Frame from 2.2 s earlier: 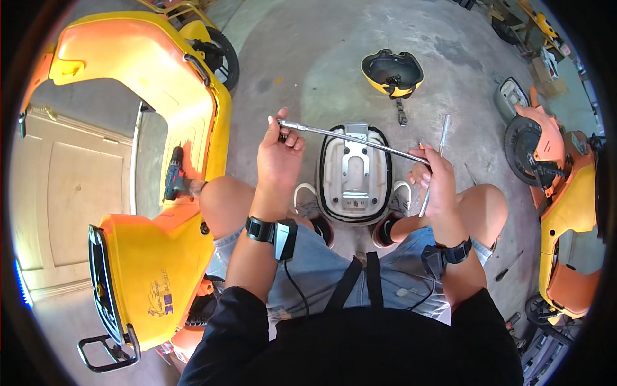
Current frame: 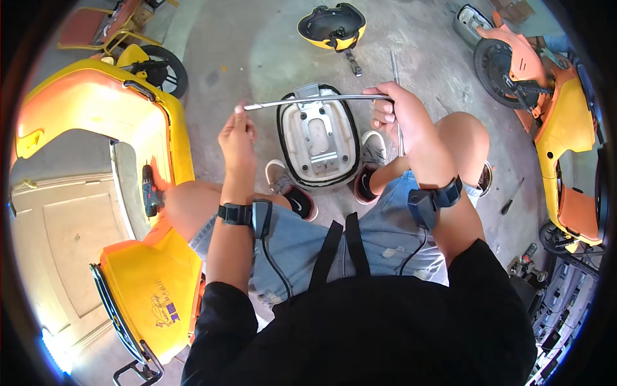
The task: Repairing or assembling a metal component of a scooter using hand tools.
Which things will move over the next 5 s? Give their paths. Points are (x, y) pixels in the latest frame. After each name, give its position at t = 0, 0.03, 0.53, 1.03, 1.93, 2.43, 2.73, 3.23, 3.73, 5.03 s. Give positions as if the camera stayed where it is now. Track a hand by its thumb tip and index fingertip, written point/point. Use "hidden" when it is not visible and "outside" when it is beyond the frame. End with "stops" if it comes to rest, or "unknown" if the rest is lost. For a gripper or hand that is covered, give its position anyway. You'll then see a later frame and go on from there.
chrome T-handle socket wrench: (337, 97) (338, 98) (332, 135) (322, 154) (322, 170) (319, 160) (305, 158) (313, 219) (319, 271) (311, 263)
left hand: (238, 106)/(247, 102) (245, 107)/(253, 105) (315, 155)/(319, 156) (316, 167)/(319, 167) (318, 175)/(319, 175) (321, 174)/(321, 177) (318, 182)/(318, 186) (308, 226)/(306, 237) (318, 276)/(316, 275) (297, 243)/(293, 237)
right hand: (379, 85)/(365, 92) (380, 85)/(367, 92) (341, 132)/(354, 137) (330, 158)/(340, 160) (332, 175)/(339, 176) (327, 165)/(336, 166) (313, 163)/(323, 166) (306, 217)/(319, 227) (309, 251)/(316, 270) (306, 262)/(321, 268)

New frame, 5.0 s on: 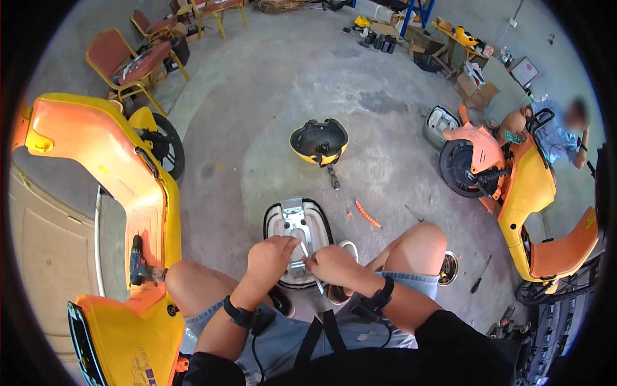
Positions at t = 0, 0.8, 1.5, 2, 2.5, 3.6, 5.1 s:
chrome T-handle socket wrench: (310, 263) (323, 182) (324, 192) (320, 188) (326, 182) stops
left hand: (296, 243)/(293, 237) (328, 192)/(317, 179) (319, 178)/(323, 162) (324, 181)/(315, 179) (324, 183)/(312, 172) (315, 178)/(304, 174) (321, 191)/(316, 184)
right hand: (305, 262)/(320, 268) (330, 176)/(339, 193) (328, 199)/(337, 201) (323, 201)/(331, 203) (336, 184)/(342, 185) (330, 184)/(336, 183) (332, 179)/(339, 179)

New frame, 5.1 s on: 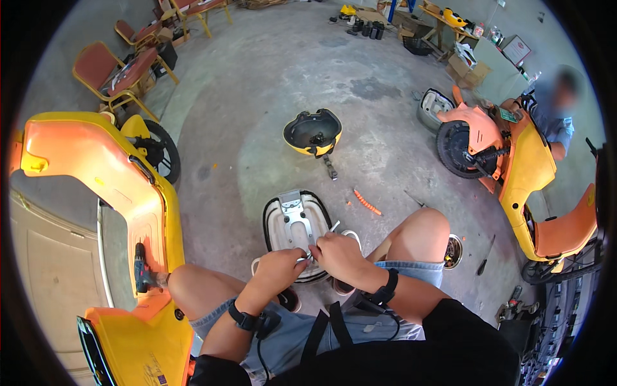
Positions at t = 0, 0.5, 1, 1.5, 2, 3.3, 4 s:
left hand: (307, 262)/(302, 257) (304, 256)/(299, 242) (312, 267)/(306, 257) (302, 256)/(300, 244) (308, 267)/(303, 259) (307, 260)/(299, 244) (307, 260)/(302, 241)

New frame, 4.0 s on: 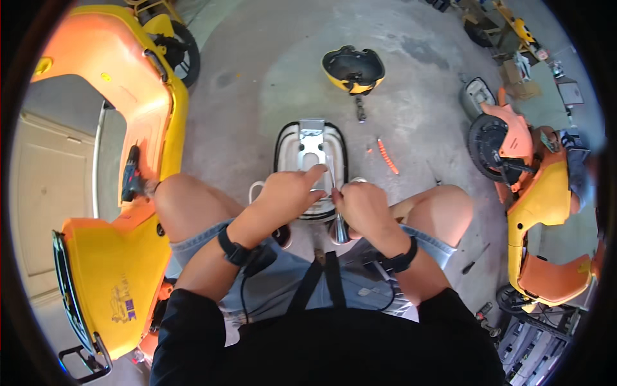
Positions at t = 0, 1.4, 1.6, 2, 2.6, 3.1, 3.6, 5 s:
chrome T-handle socket wrench: (335, 191) (336, 192) (329, 194) (335, 202) (338, 192) (335, 188) (332, 198) (331, 210)
left hand: (327, 196)/(328, 175) (326, 210)/(322, 196) (326, 201)/(323, 186) (332, 205)/(328, 193) (329, 192)/(329, 176) (327, 204)/(324, 191) (329, 211)/(323, 198) (323, 213)/(321, 194)
right hand: (338, 193)/(347, 199) (338, 189)/(348, 190) (339, 195)/(349, 194) (343, 190)/(351, 199) (342, 187)/(352, 190) (343, 187)/(354, 187) (340, 189)/(349, 193) (338, 198)/(349, 207)

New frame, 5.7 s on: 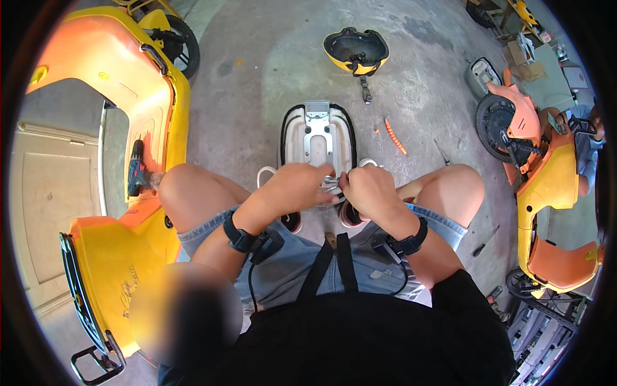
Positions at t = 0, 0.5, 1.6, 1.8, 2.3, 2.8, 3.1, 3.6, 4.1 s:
chrome T-handle socket wrench: (336, 183) (333, 176) (339, 179) (331, 176) (319, 179) (322, 183) (331, 179) (335, 185) (319, 180)
left hand: (330, 195)/(328, 175) (319, 187)/(319, 177) (332, 177)/(330, 152) (330, 179)/(326, 162) (312, 139)/(307, 145) (318, 142)/(312, 147) (340, 131)/(332, 135) (376, 151)/(372, 148) (319, 128)/(315, 129)
right hand: (344, 179)/(356, 186) (341, 182)/(351, 179) (338, 181)/(351, 181) (332, 183)/(343, 182) (321, 180)/(329, 177) (315, 192)/(317, 184) (317, 180)/(320, 181) (322, 180)/(321, 178) (312, 187)/(318, 199)

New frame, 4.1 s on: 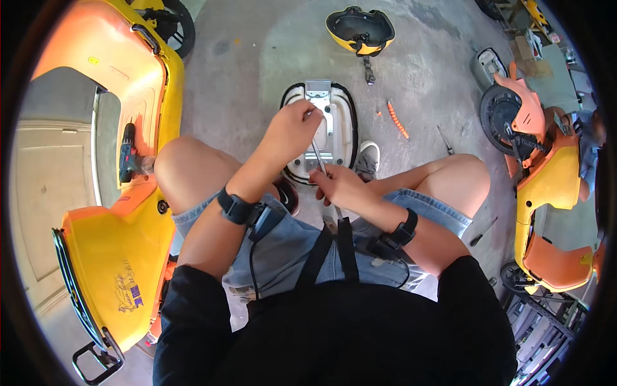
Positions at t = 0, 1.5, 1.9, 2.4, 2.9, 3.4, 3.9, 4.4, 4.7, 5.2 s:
chrome T-handle socket wrench: (321, 164) (347, 185) (346, 183) (340, 167) (340, 167) (335, 153) (342, 155) (331, 165) (333, 168) (334, 171)
left hand: (323, 110)/(318, 111) (352, 199)/(342, 184) (348, 200)/(341, 188) (334, 177)/(325, 167) (334, 148)/(325, 147) (330, 146)/(323, 139) (345, 121)/(345, 112) (341, 119)/(335, 117) (346, 123)/(341, 120) (374, 146)/(363, 143)
right hand: (313, 172)/(318, 184) (341, 159)/(338, 158) (341, 156)/(339, 156) (344, 166)/(352, 158) (345, 167)/(350, 156) (339, 160)/(346, 157) (339, 156)/(348, 162) (322, 173)/(323, 169) stops

